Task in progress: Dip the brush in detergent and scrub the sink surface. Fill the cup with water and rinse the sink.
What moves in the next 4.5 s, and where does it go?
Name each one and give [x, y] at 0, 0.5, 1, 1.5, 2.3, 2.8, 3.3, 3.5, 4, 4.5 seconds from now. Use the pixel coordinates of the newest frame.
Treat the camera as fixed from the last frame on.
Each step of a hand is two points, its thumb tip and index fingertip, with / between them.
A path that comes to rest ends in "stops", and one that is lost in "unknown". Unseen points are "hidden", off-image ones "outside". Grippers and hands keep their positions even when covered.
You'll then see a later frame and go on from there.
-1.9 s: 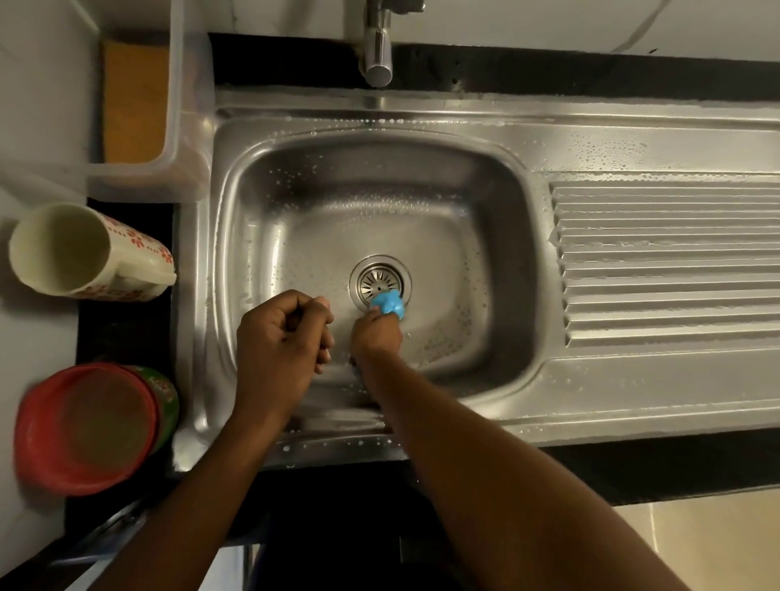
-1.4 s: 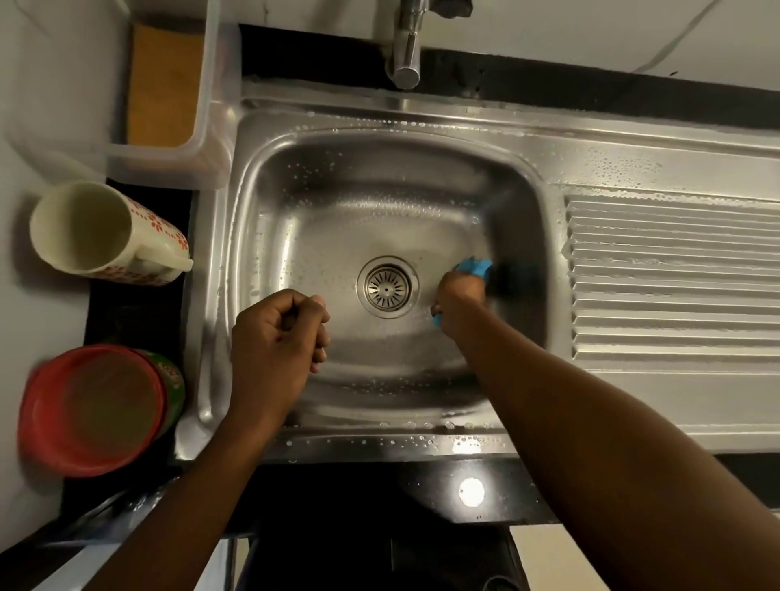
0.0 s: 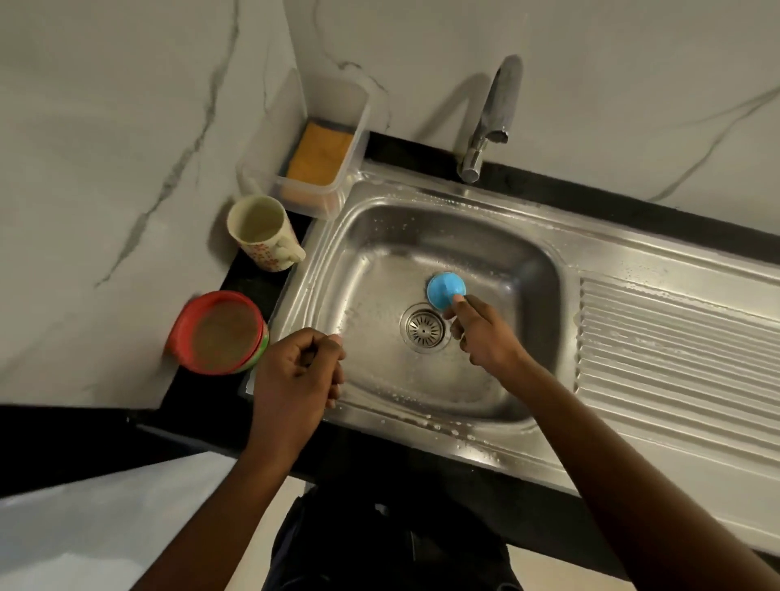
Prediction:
blue scrub brush: [450, 300] [308, 413] [148, 453] [147, 443] [190, 439] stops
cream mug with red flowers: [266, 234] [266, 234] [266, 234] [266, 234] [265, 234] [287, 243] [457, 256] [471, 252] [467, 238] [463, 227]
left hand: [334, 340]/[340, 364] [241, 456]/[263, 476] [109, 490]/[135, 507] [113, 445]/[133, 465] [188, 349]/[207, 378] [231, 335]/[242, 355] [388, 274]/[397, 293] [424, 207]/[436, 222] [441, 177]/[484, 152] [431, 180]/[444, 163]
right hand: [455, 292]/[444, 313] [323, 405]/[322, 398] [203, 438]/[210, 427] [209, 426]/[213, 404] [265, 225]/[291, 235] [299, 229]/[307, 250] [483, 256]/[472, 284] [497, 254]/[486, 281] [490, 235]/[480, 264] [485, 224]/[474, 259]

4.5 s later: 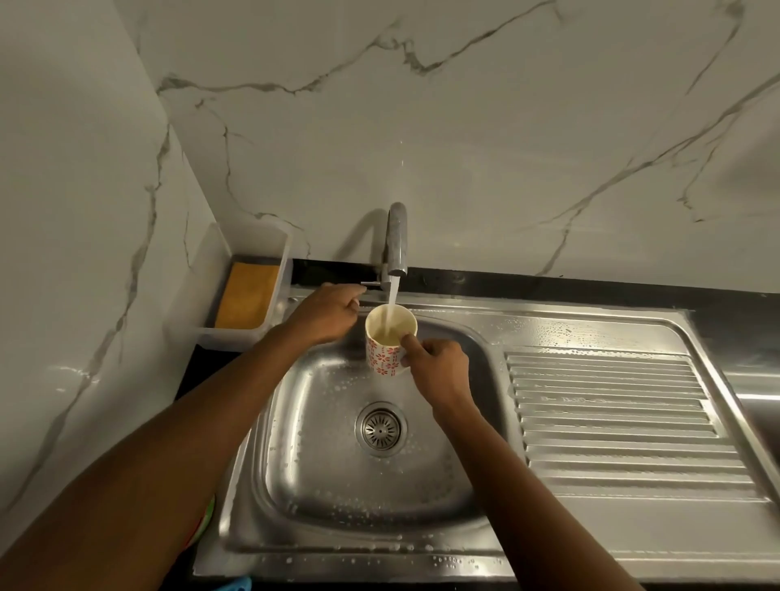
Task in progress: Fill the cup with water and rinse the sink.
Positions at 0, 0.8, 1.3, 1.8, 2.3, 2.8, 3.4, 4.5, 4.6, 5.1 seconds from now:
cream mug with red flowers: [390, 339] [391, 332] [391, 330] [391, 329] [393, 329] [394, 327] [395, 331] [292, 493] [305, 484] [293, 467]
left hand: [353, 301]/[363, 283] [348, 318]/[357, 316] [348, 329]/[359, 327] [351, 335]/[361, 330] [354, 338]/[363, 332] [353, 340]/[360, 335] [351, 365]/[361, 358] [286, 549]/[257, 502] [283, 553]/[258, 504] [289, 514]/[258, 461]
right hand: [407, 336]/[406, 367] [407, 328]/[408, 356] [409, 323]/[406, 349] [411, 322]/[407, 349] [411, 321]/[407, 345] [414, 319]/[409, 346] [413, 325]/[409, 349] [300, 473]/[338, 484] [310, 463]/[347, 477] [297, 443]/[331, 464]

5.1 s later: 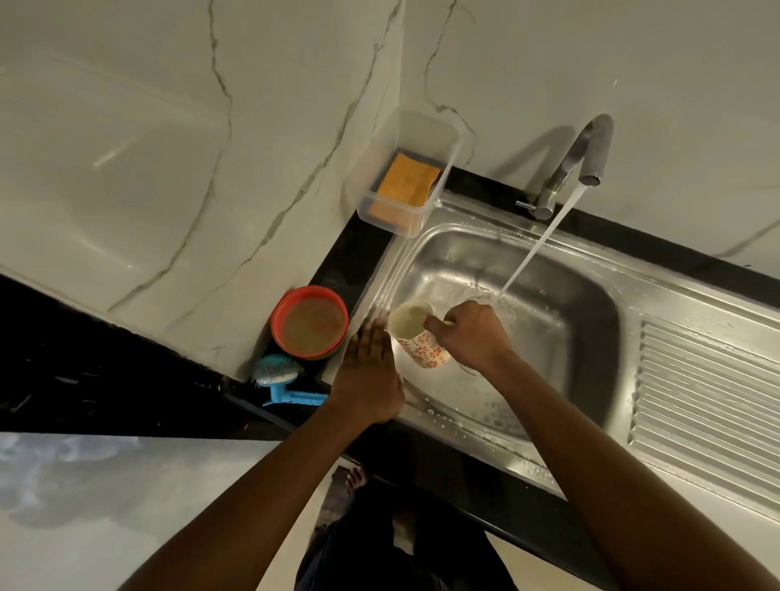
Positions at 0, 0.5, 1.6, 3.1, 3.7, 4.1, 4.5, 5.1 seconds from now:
cream mug with red flowers: [417, 334] [421, 296] [461, 259] [580, 283] [628, 284] [663, 276] [690, 282] [717, 293]
left hand: [398, 372]/[384, 323] [396, 337]/[397, 279] [434, 283]/[441, 232] [468, 275]/[496, 230] [491, 294]/[497, 287] [603, 297]/[601, 254] [620, 306]/[617, 265] [629, 306]/[626, 268]
right hand: [426, 316]/[449, 344] [429, 281]/[450, 304] [473, 251]/[472, 269] [597, 269]/[596, 279] [655, 274]/[647, 288] [679, 262]/[678, 274] [707, 267]/[702, 276] [731, 276]/[725, 276]

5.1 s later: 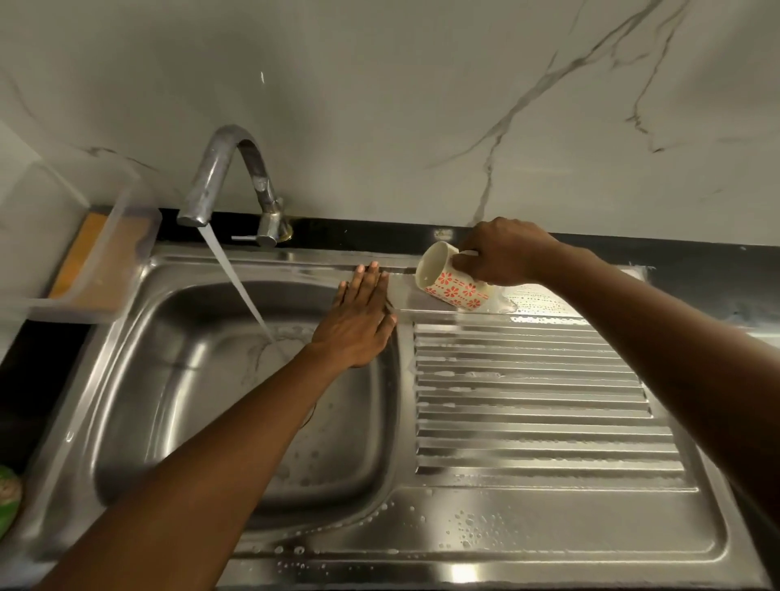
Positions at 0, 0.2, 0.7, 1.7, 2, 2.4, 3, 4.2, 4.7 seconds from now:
cream mug with red flowers: [451, 277] [411, 268] [371, 264] [598, 279] [640, 285] [683, 293] [582, 278] [680, 300] [706, 365]
left hand: [393, 311]/[382, 270] [363, 304]/[336, 264] [361, 302]/[340, 259] [524, 316]/[513, 277] [567, 326]/[557, 289] [625, 331]/[612, 294] [510, 306]/[478, 268] [600, 336]/[590, 296] [629, 376]/[627, 337]
right hand: [450, 258]/[456, 255] [409, 250]/[416, 248] [365, 243]/[378, 240] [593, 260]/[599, 258] [639, 264]/[646, 265] [680, 270]/[689, 269] [579, 257]/[586, 257] [681, 278]/[681, 278] [693, 330]/[701, 339]

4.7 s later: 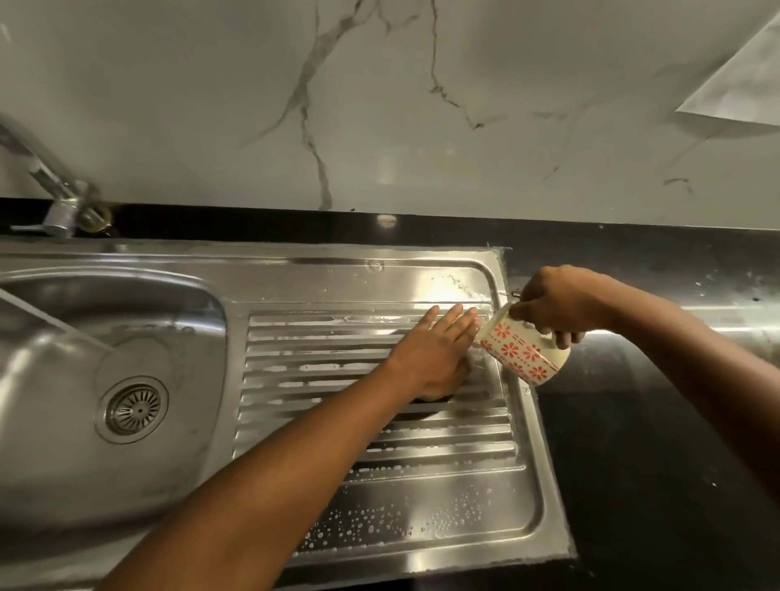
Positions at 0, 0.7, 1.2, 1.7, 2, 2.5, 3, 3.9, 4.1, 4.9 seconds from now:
cream mug with red flowers: [523, 345] [448, 323] [366, 317] [235, 295] [120, 302] outside outside outside stops
left hand: [470, 358]/[475, 319] [366, 351]/[338, 313] [349, 363]/[341, 319] [207, 371]/[198, 330] [87, 357]/[96, 329] outside outside outside outside outside
right hand: [508, 310]/[523, 319] [438, 303]/[455, 298] [361, 308]/[389, 307] [235, 293]/[267, 281] [137, 295]/[157, 305] outside outside outside stops

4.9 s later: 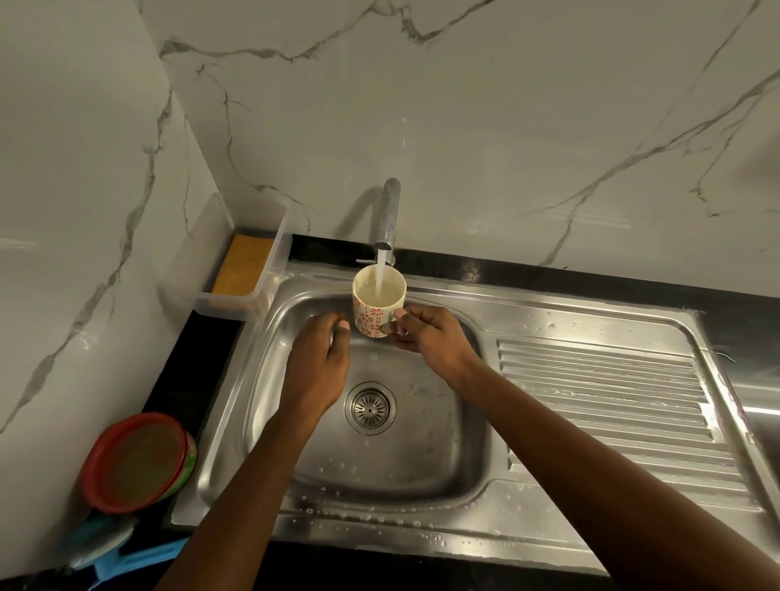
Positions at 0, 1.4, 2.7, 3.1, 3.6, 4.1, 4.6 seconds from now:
cream mug with red flowers: [379, 300] [534, 381] outside outside outside [747, 402] [739, 371]
left hand: [341, 322]/[344, 324] [458, 386]/[462, 369] [685, 476]/[659, 427] [713, 460]/[703, 418] [699, 442]/[670, 397] [681, 403]/[651, 364] [693, 387]/[674, 352]
right hand: [399, 312]/[390, 324] [563, 396]/[549, 413] outside outside outside [757, 381]/[755, 402] [751, 349]/[751, 367]

